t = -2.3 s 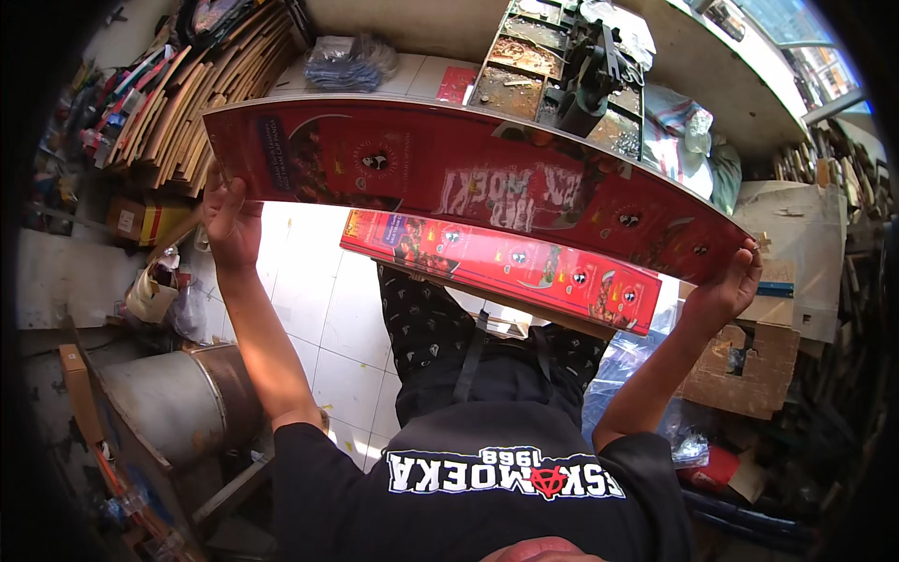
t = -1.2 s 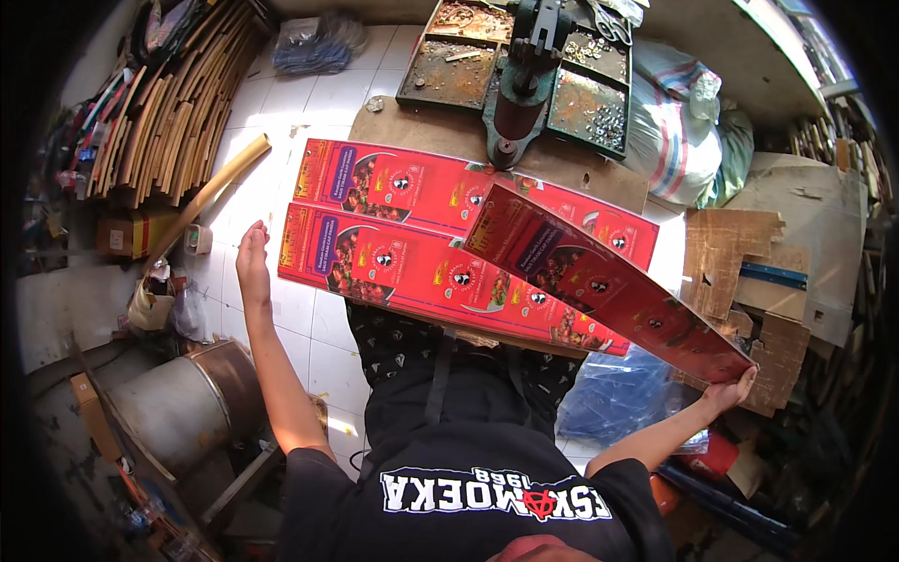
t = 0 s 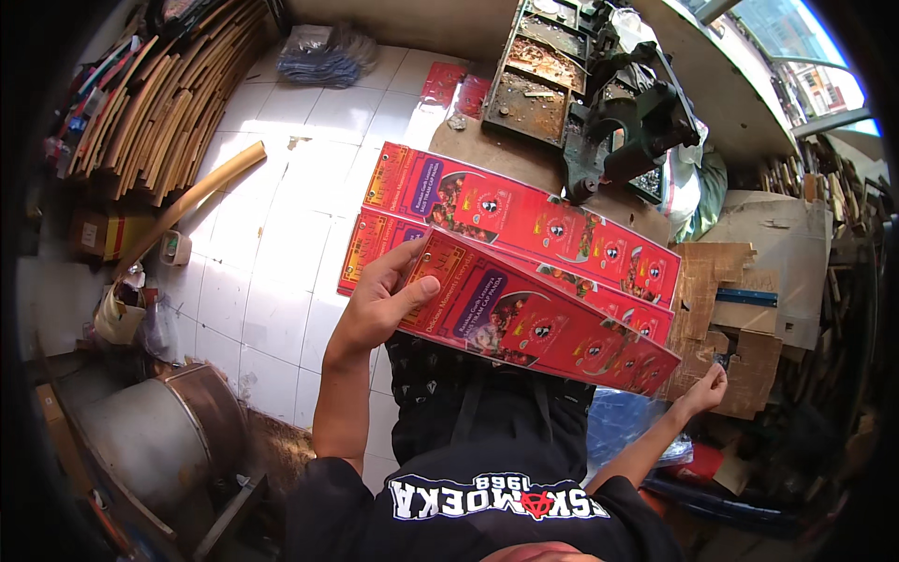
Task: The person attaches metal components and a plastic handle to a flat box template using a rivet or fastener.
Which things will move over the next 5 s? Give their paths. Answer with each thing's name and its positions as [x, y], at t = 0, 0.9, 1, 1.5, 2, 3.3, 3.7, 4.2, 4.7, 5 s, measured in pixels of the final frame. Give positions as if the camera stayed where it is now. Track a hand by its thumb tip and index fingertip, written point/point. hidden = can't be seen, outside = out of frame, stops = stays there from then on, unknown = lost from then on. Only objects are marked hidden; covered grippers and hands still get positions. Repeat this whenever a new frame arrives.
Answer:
long red printed strip in plastic sleeve: [534, 323] [594, 363] [590, 356] [584, 357] [589, 358] [584, 357] [580, 361] [574, 356] [580, 357] [583, 360]
left hand: [432, 279]/[437, 236] [575, 381]/[574, 288] [572, 373]/[572, 292] [571, 363]/[570, 295] [579, 375]/[576, 299] [568, 377]/[564, 298] [566, 379]/[565, 303] [558, 373]/[555, 305] [568, 372]/[566, 301] [568, 379]/[572, 306]
right hand: [719, 365]/[717, 365] [589, 334]/[605, 320] [592, 333]/[606, 322] [592, 336]/[603, 326] [599, 343]/[610, 333] [596, 341]/[601, 331] [593, 340]/[597, 334] [591, 342]/[602, 336] stops

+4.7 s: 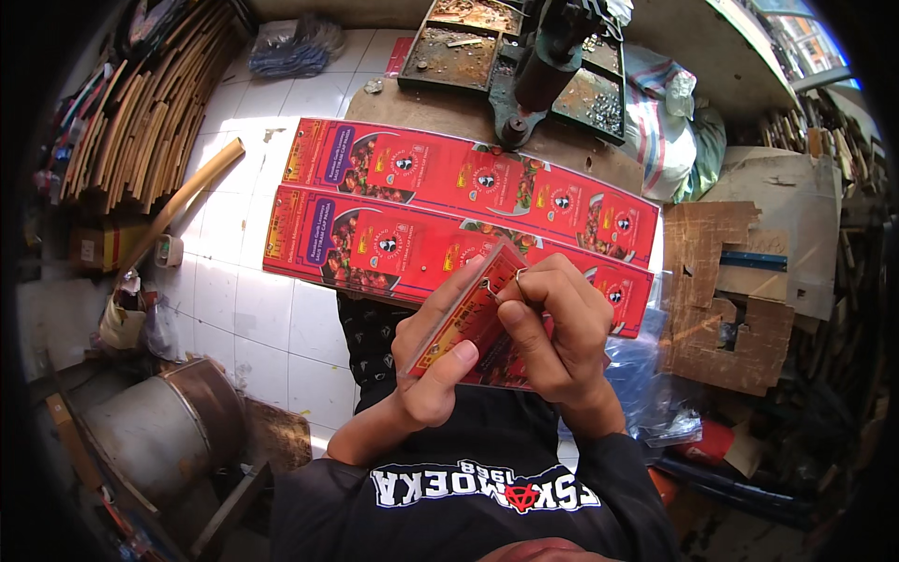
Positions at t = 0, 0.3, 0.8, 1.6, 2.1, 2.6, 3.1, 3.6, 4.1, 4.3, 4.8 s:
long red printed strip in plastic sleeve: [485, 326] [486, 330] [492, 328] [490, 338] [492, 336] [484, 332] [479, 332] [493, 324] [523, 306] [516, 308] [510, 359]
small metal wire hook: [514, 284] [513, 289] [527, 281] [518, 297] [539, 288] [513, 283] [502, 281] [551, 261] [546, 293] [536, 308] [568, 305]
left hand: [465, 345]/[467, 258] [465, 353]/[470, 262] [463, 341]/[468, 251] [469, 360]/[476, 269] [458, 347]/[459, 261] [453, 341]/[456, 263] [459, 345]/[459, 254] [428, 317]/[447, 247] [469, 263]/[430, 201] [489, 268]/[487, 230] [474, 320]/[472, 298]
right hand: [505, 301]/[512, 294] [503, 305]/[511, 296] [507, 294]/[519, 288] [509, 311]/[519, 303] [505, 309]/[518, 291] [494, 308]/[507, 294] [497, 299]/[504, 292] [524, 288]/[533, 275] [545, 311]/[546, 302] [534, 334]/[536, 324] [567, 344]/[548, 334]

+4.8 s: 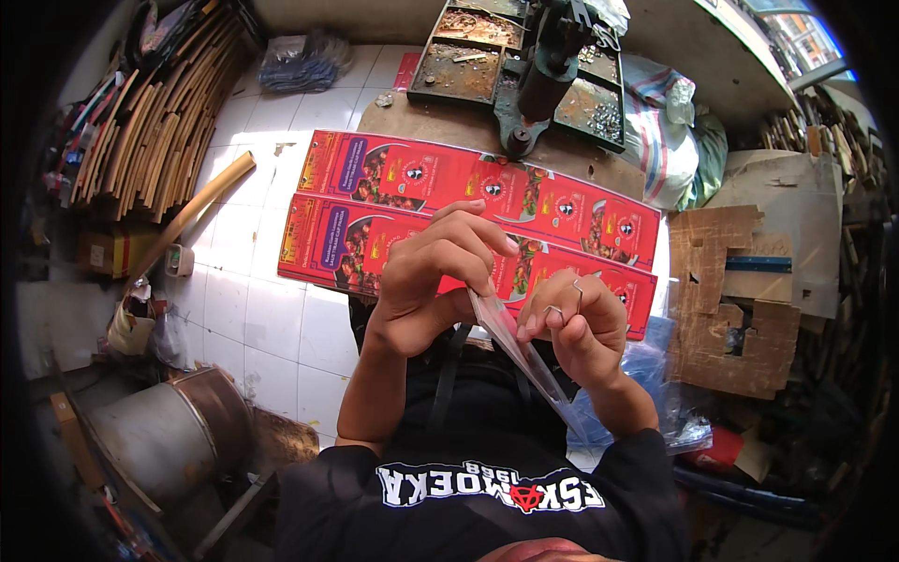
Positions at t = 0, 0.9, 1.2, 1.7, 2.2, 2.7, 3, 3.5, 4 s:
long red printed strip in plastic sleeve: [520, 348] [520, 319] [514, 322] [507, 324] [517, 341] [520, 332] [511, 314] [527, 306] [520, 318]
small metal wire hook: [573, 298] [555, 292] [545, 293] [532, 286] [518, 276] [526, 272] [528, 258] [555, 266] [530, 275]
left hand: [485, 311]/[482, 291] [520, 358]/[497, 283] [499, 350]/[487, 289] [500, 346]/[485, 287] [490, 334]/[481, 281] [474, 316]/[471, 274] [456, 301]/[464, 274] [462, 252]/[451, 205] [432, 284]/[449, 262]
right hand: [574, 334]/[556, 326] [543, 308]/[546, 305] [528, 315]/[536, 308] [516, 308]/[525, 305] [522, 285]/[519, 299] [539, 265]/[538, 297] [533, 266]/[536, 278] [556, 275]/[552, 284] [533, 283]/[529, 293]

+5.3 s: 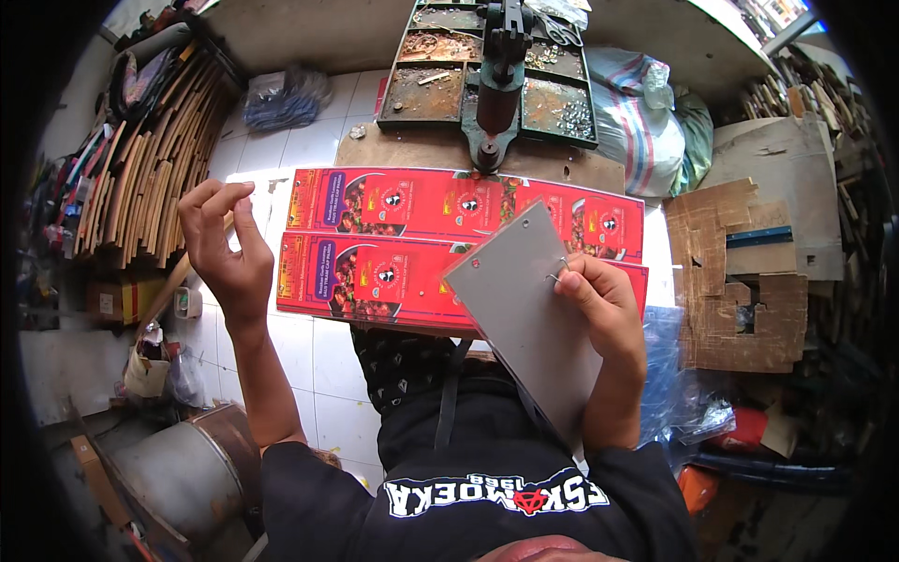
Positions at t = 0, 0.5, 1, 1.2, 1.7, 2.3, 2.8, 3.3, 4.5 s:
long red printed strip in plastic sleeve: [531, 316] [513, 315] [499, 319] [496, 319] [503, 316] [513, 384] [468, 471] [457, 476] [480, 449]
small metal wire hook: [559, 270] [545, 278] [535, 290] [532, 292] [535, 281] [509, 327] [434, 415] [423, 419] [476, 405]
left hand: [250, 200]/[251, 188] [445, 299]/[446, 260] [439, 281]/[438, 271] [438, 282]/[437, 271] [426, 263]/[434, 282] [472, 371]/[477, 339] [399, 476]/[398, 471] [383, 476]/[381, 469] [398, 411]/[417, 367]
right hand: [564, 274]/[559, 290] [547, 286]/[549, 298] [533, 303]/[543, 307] [530, 304]/[540, 307] [534, 292]/[538, 301] [523, 322]/[517, 339] [443, 419]/[446, 432] [430, 423]/[434, 434] [483, 409]/[480, 418]

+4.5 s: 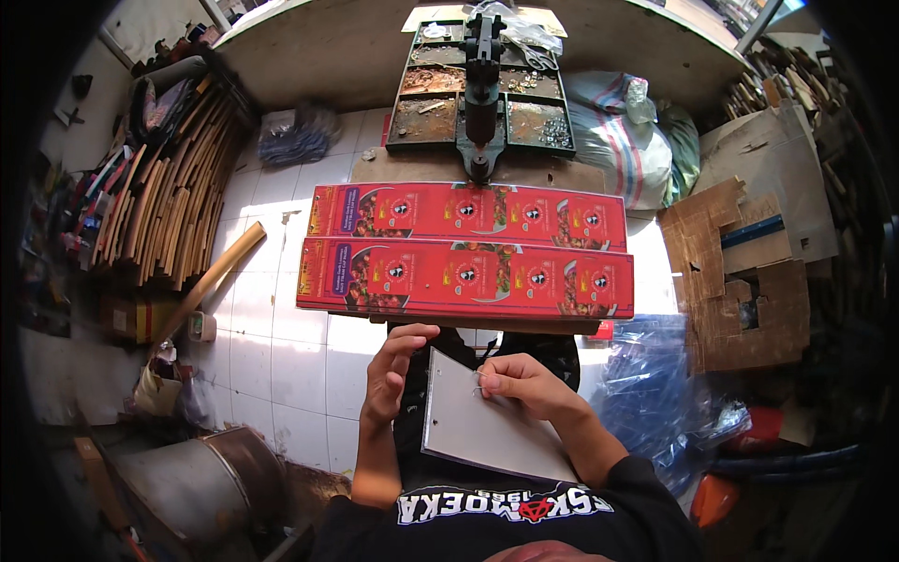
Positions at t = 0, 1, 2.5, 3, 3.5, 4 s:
long red printed strip in plastic sleeve: [485, 424] [510, 425] [555, 334] [540, 336] [511, 297] [503, 268]
small metal wire hook: [479, 381] [514, 380] hidden hidden [556, 277] hidden
left hand: [406, 380]/[424, 342] [532, 390]/[534, 362] [500, 287]/[515, 259] [474, 303]/[478, 292] [457, 270]/[462, 264] [446, 249]/[451, 241]
right hand: [485, 383]/[484, 395] [525, 379]/[520, 391] [543, 291]/[537, 315] [603, 292]/[588, 317] [557, 286]/[564, 295] [529, 235]/[538, 246]

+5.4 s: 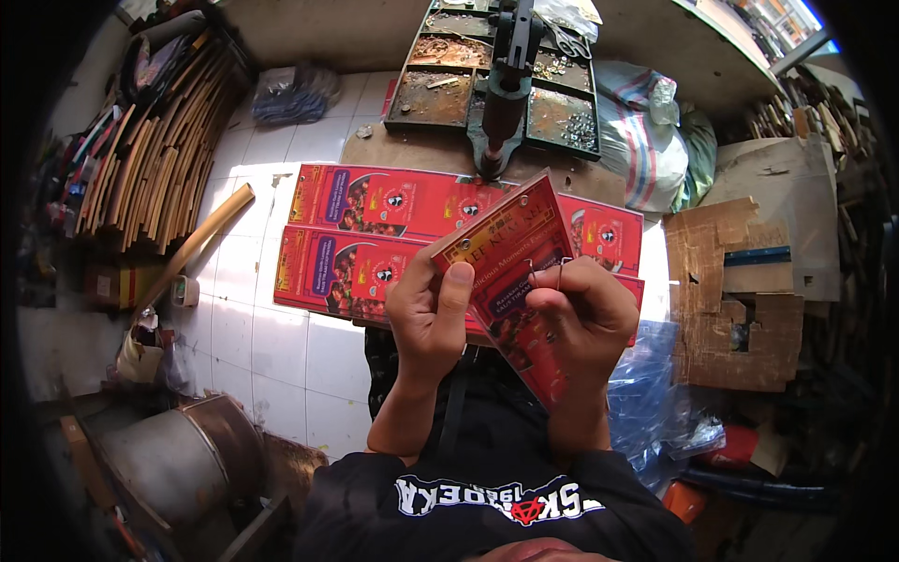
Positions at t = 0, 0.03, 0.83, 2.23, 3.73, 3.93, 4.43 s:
long red printed strip in plastic sleeve: [508, 281] [503, 279] [491, 273] [480, 276] [477, 276] [484, 276] [493, 274]
small metal wire hook: [548, 273] [530, 269] [502, 260] [499, 272] [522, 259] [527, 255] [536, 248]
left hand: [458, 264]/[464, 234] [457, 266]/[462, 235] [478, 298]/[457, 237] [456, 288]/[441, 235] [434, 277]/[426, 269] [394, 272]/[391, 260] [326, 245]/[251, 230]
right hand: [531, 287]/[543, 276] [513, 287]/[525, 274] [494, 273]/[500, 277] [497, 278]/[499, 293] [520, 253]/[524, 258] [524, 262]/[523, 267] [536, 254]/[536, 262]

